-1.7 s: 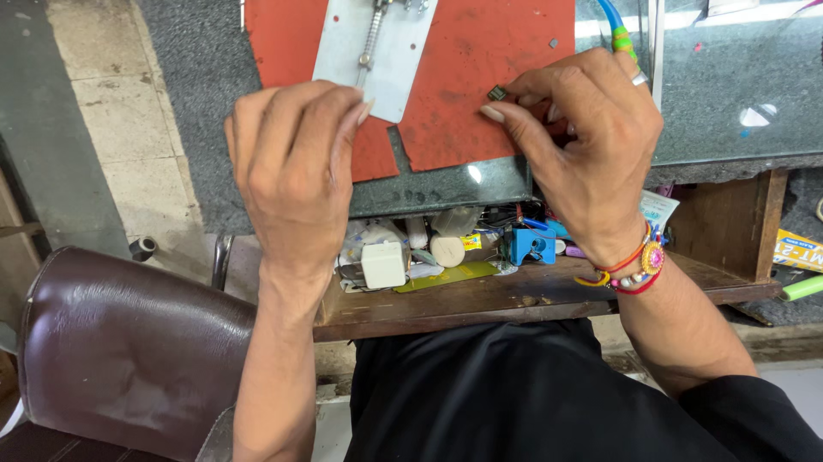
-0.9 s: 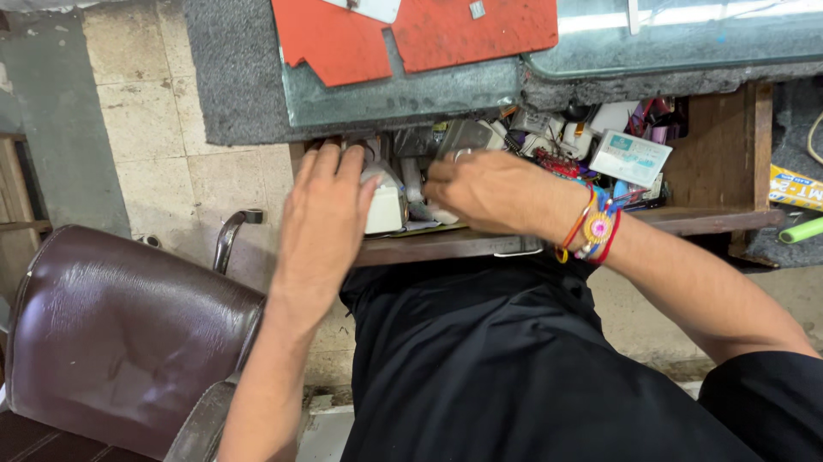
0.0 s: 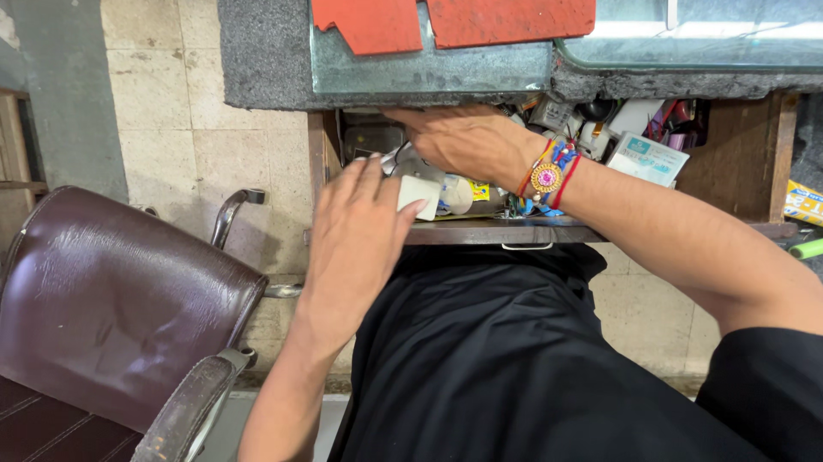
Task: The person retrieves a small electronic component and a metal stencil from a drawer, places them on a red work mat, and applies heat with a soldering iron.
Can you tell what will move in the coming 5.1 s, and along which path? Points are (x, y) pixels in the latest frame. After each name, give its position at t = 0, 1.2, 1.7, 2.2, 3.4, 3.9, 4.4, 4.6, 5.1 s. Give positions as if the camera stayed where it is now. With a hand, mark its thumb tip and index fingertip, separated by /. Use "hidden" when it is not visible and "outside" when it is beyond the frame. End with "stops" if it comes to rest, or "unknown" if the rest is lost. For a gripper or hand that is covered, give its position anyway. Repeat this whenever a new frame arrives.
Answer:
silver metal stencil: hidden hidden hidden hidden hidden (342, 107) (474, 55) outside outside
black grid-patterned stencil: hidden (338, 145) (361, 172) (427, 179) (495, 153) stops
left hand: (418, 203)/(393, 177) (342, 154)/(311, 127) (339, 164)/(335, 151) (344, 146)/(342, 137) (321, 121)/(303, 107) (335, 133)/(325, 125) (410, 49)/(405, 58) outside/(452, 1) outside
right hand: (423, 143)/(393, 113) (380, 209)/(344, 142) (394, 136)/(394, 110) (453, 155)/(451, 141) (354, 168)/(344, 119) (392, 154)/(355, 98) (532, 48)/outside outside outside

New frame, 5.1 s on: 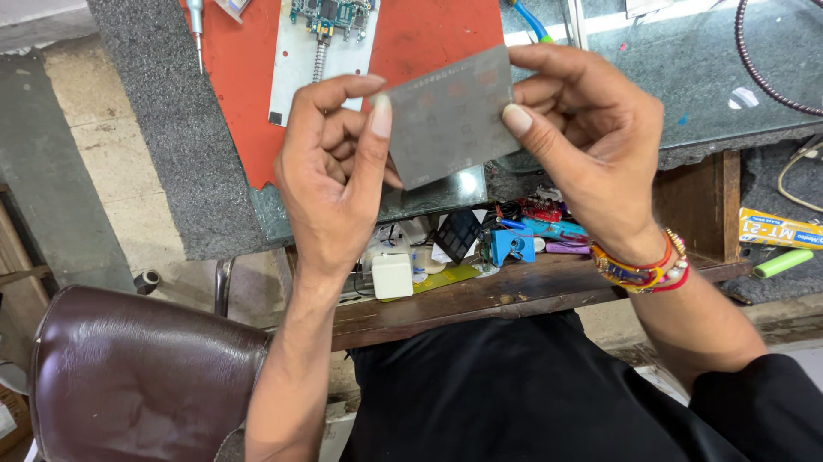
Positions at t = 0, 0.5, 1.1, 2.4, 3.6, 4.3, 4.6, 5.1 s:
silver metal stencil: (450, 118) (418, 88) (419, 87) (348, 65) (353, 71) (364, 70) (372, 73) (371, 70)
left hand: (378, 112)/(372, 93) (351, 89)/(345, 73) (353, 89)/(347, 70) (272, 89)/(257, 75) (281, 93)/(263, 78) (297, 98)/(277, 79) (308, 97)/(286, 81) (309, 96)/(285, 79)
right hand: (508, 112)/(517, 58) (499, 101)/(506, 40) (501, 98)/(512, 34) (503, 91)/(511, 31) (444, 124)/(451, 115) (447, 124)/(458, 111) (468, 98)/(471, 105) (478, 86)/(473, 82)

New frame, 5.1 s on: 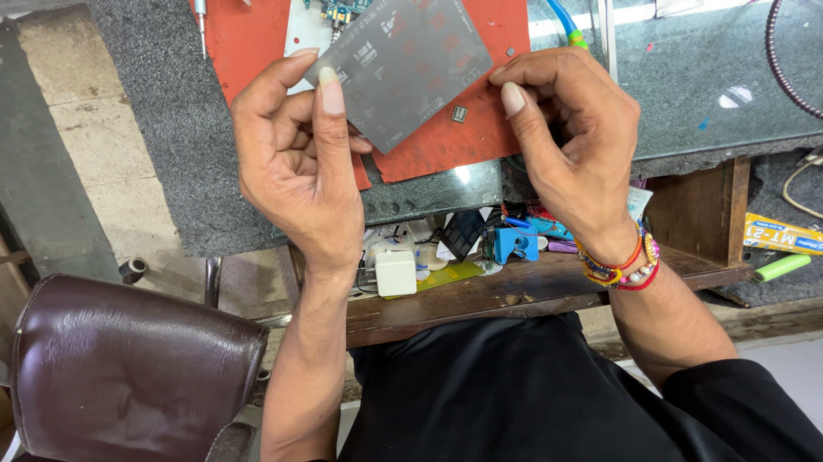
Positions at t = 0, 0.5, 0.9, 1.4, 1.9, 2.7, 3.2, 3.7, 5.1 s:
right hand: (510, 84)/(505, 79) (509, 86)/(506, 85) (489, 110)/(486, 95) (476, 124)/(476, 102) (524, 84)/(511, 64) (531, 80)/(515, 66) (515, 89)/(508, 75) (501, 106)/(492, 94) (488, 123)/(480, 96)

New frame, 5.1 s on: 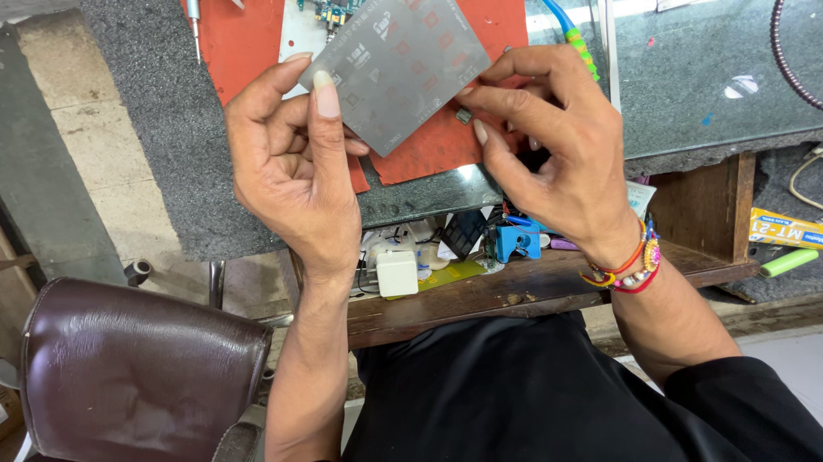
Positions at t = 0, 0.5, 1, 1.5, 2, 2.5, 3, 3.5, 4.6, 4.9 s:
small electronic chip: (464, 115) (462, 113) (461, 112) (461, 121) (470, 110) (479, 98) (489, 85) (490, 86) hidden hidden
silver metal stencil: (396, 67) (396, 69) (397, 68) (408, 69) (429, 49) (435, 58) (396, 55) (401, 57) (449, 77) (447, 74)
left hand: (326, 96)/(304, 79) (326, 96)/(304, 79) (327, 97)/(305, 80) (347, 98)/(298, 63) (433, 119)/(410, 87) (440, 93)/(415, 93) (403, 92)/(379, 87) (408, 95)/(381, 85) (442, 110)/(420, 74) (441, 109)/(418, 76)
right hand: (481, 123)/(472, 97) (472, 120)/(476, 101) (469, 118)/(476, 100) (467, 121)/(483, 117) (511, 78)/(510, 66) (496, 92)/(495, 74) (502, 89)/(501, 71) (505, 93)/(506, 62) (494, 113)/(503, 76) (499, 106)/(502, 76)

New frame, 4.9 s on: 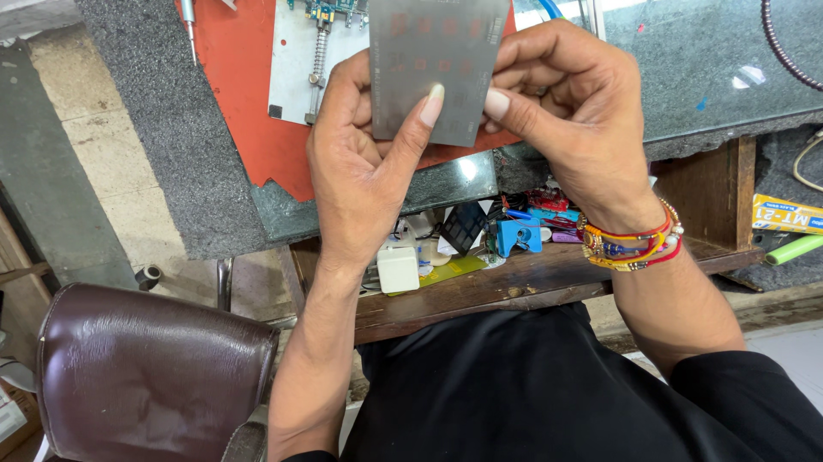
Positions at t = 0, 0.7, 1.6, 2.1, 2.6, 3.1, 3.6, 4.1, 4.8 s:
silver metal stencil: (435, 67) (430, 66) (436, 69) (435, 74) (434, 73) (435, 72) (434, 70) (432, 72) (406, 69)
left hand: (430, 102)/(406, 70) (433, 100)/(405, 73) (438, 103)/(412, 79) (440, 102)/(413, 78) (439, 101)/(412, 78) (439, 103)/(413, 82) (436, 102)/(410, 78) (435, 102)/(407, 86) (408, 96)/(381, 88)
right hand: (489, 97)/(491, 66) (493, 93)/(490, 57) (495, 89)/(492, 62) (496, 87)/(497, 56) (497, 93)/(497, 55) (498, 93)/(496, 61) (497, 93)/(498, 57) (500, 92)/(505, 55) (505, 81)/(514, 48)

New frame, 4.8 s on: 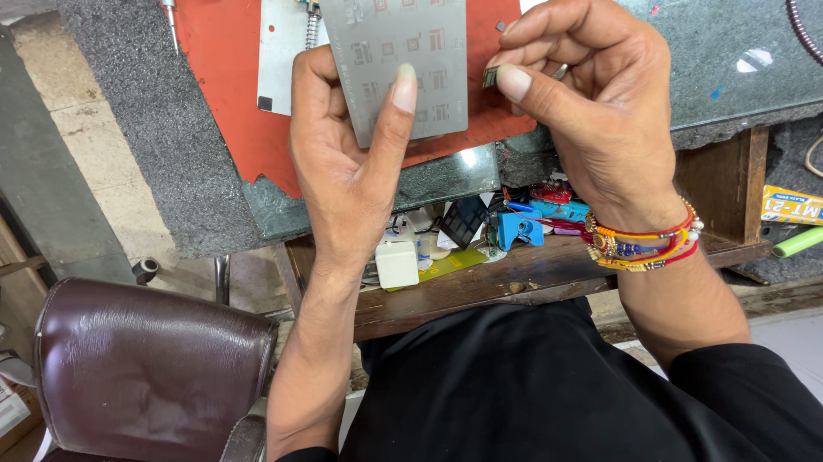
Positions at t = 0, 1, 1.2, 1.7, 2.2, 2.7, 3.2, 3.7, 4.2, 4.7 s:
small electronic chip: (490, 77) (470, 99) hidden hidden hidden hidden hidden (480, 88) hidden hidden
silver metal stencil: (401, 62) (379, 83) (442, 103) (490, 89) (495, 75) (496, 83) (502, 84) (408, 30) (420, 59) (421, 56)
left hand: (403, 90)/(376, 81) (427, 129)/(422, 69) (468, 186)/(413, 121) (444, 129)/(445, 67) (445, 121)/(422, 40) (445, 122)/(431, 66) (499, 155)/(460, 59) (363, 99)/(441, 102) (429, 120)/(396, 76) (431, 106)/(400, 58)
right hand: (508, 73)/(517, 37) (489, 98)/(500, 62) (496, 94)/(503, 60) (506, 90)/(517, 57) (508, 88)/(518, 60) (505, 98)/(520, 75) (503, 100)/(521, 66) (499, 93)/(503, 74) (500, 104)/(494, 77) (485, 96)/(480, 71)

